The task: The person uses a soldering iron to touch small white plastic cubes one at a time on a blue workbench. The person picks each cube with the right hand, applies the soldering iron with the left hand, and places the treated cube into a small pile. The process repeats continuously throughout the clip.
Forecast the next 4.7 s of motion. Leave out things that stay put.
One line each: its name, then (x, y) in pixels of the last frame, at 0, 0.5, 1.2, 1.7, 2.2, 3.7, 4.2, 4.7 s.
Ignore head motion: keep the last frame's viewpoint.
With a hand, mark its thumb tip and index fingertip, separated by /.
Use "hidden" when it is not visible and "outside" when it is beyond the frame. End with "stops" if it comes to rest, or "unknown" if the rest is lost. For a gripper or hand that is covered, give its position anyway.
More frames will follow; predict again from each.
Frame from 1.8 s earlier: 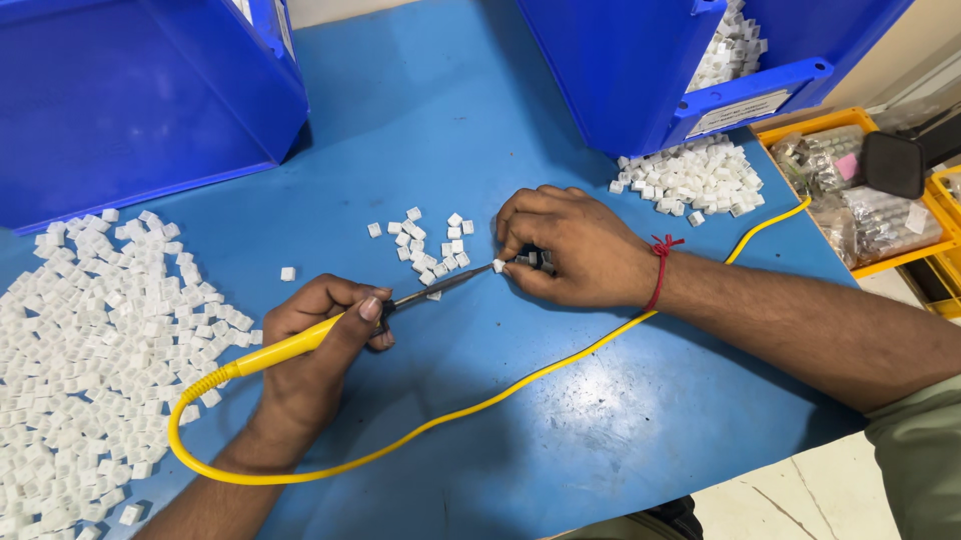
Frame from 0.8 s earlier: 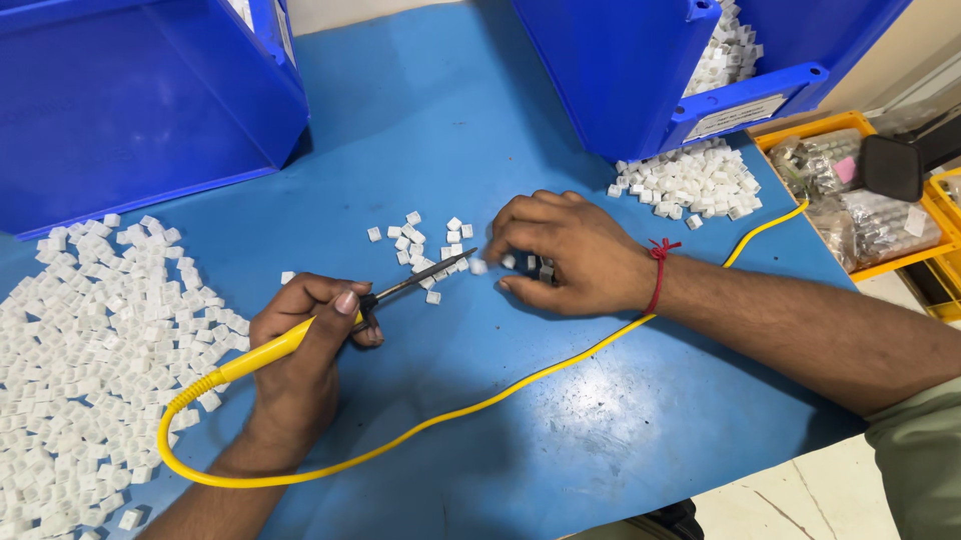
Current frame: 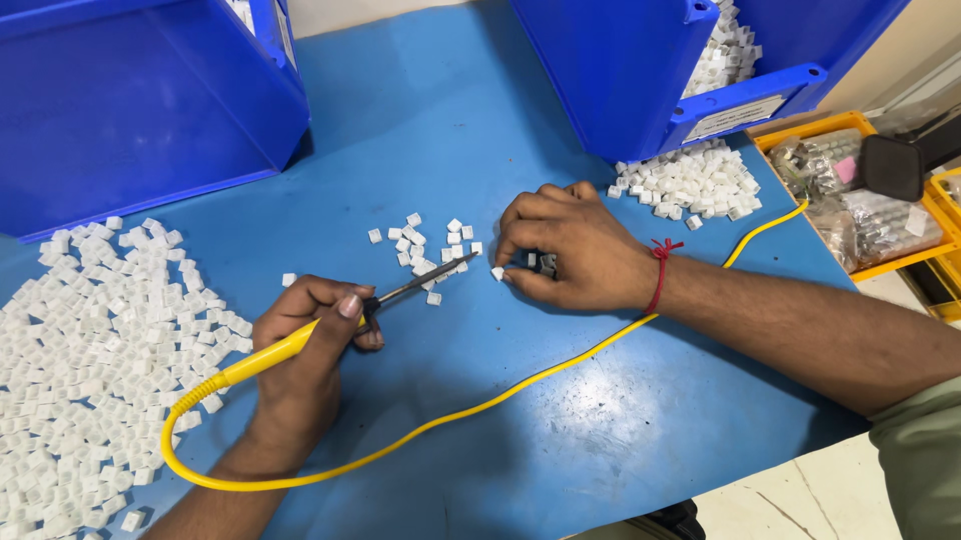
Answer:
left hand: (351, 301)/(365, 300) (372, 311)/(382, 309) (365, 306)/(378, 306) (351, 301)/(365, 299) (350, 300)/(365, 299) (366, 307)/(374, 309) (368, 308)/(380, 308) (372, 309)/(383, 309)

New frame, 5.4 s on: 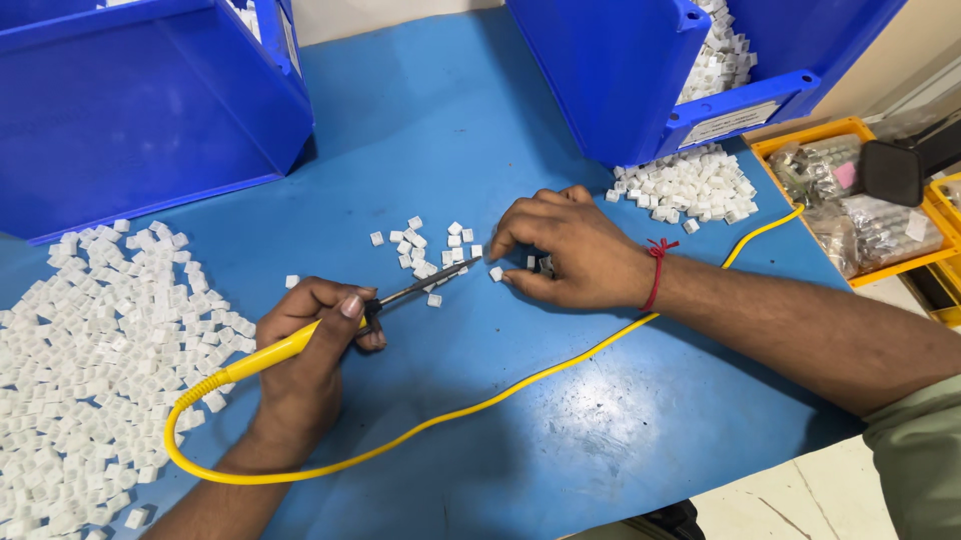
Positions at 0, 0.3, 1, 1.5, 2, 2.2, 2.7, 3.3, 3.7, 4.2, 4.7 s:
yellow soldering iron: (338, 321) (332, 318) (334, 331) (298, 384) (329, 431) (352, 446) (253, 469) (375, 371) (408, 320) (420, 330) (411, 325)
small white plastic cube: (495, 273) (471, 246) hidden hidden hidden hidden hidden hidden hidden hidden hidden
small cluster of white cubes: (428, 255) (428, 255) (428, 255) (428, 255) (482, 222) (436, 232) hidden hidden hidden hidden hidden
heap of white plastic cubes: (685, 186) (685, 186) (685, 186) (685, 186) (685, 186) (685, 186) (685, 186) (890, 181) (809, 219) (719, 269) (685, 277)
left hand: (353, 301)/(369, 303) (340, 294)/(358, 294) (337, 311)/(350, 308) (281, 363)/(301, 350) (293, 435)/(317, 402) (312, 466)/(340, 415) (276, 500)/(304, 452) (350, 358)/(377, 339) (391, 299)/(415, 287) (427, 301)/(445, 293) (422, 297)/(443, 298)
right hand: (509, 285)/(506, 270) (510, 298)/(481, 253) (492, 279)/(514, 259) (492, 263)/(497, 187) (464, 276)/(469, 172) (416, 281)/(422, 182) (483, 322)/(443, 233) (736, 326)/(801, 199) (748, 335)/(831, 193) (735, 284)/(774, 197) (652, 334)/(654, 256)

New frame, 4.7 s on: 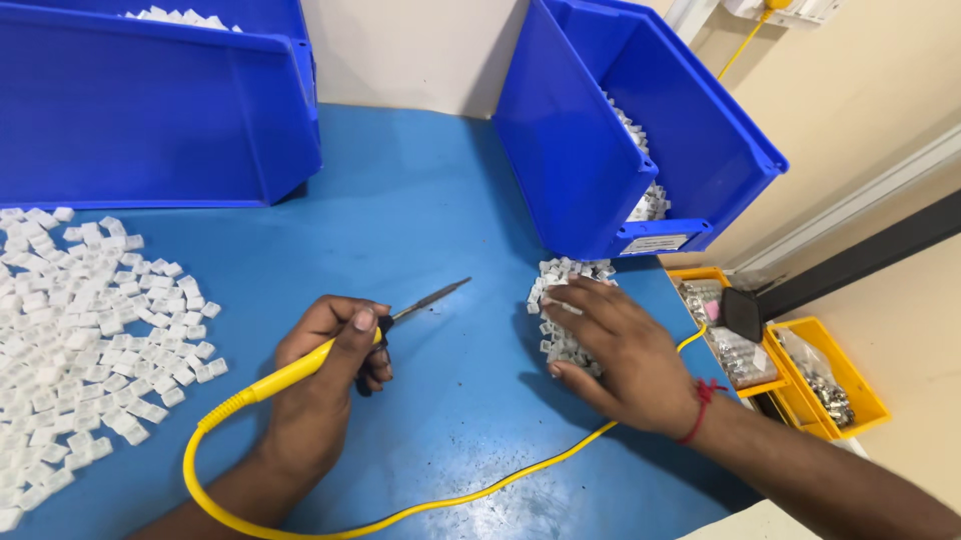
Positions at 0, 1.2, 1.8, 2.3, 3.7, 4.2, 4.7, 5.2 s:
yellow soldering iron: (351, 341) (332, 336) (335, 331) (337, 344) (351, 351) (338, 348) (349, 355) (354, 354)
heap of white plastic cubes: (574, 307) (606, 263) stops
left hand: (363, 316)/(382, 320) (336, 306)/(359, 306) (338, 303)/(357, 304) (341, 314)/(363, 322) (357, 325)/(374, 336) (344, 319)/(364, 324) (357, 328)/(374, 338) (364, 327)/(378, 340)
right hand: (557, 359)/(559, 294) (459, 284)/(468, 266) (488, 301)/(469, 282) (483, 299)/(474, 287) (481, 303)/(482, 295) (476, 309)/(483, 297) (482, 303)/(481, 295) (482, 302)/(482, 295)

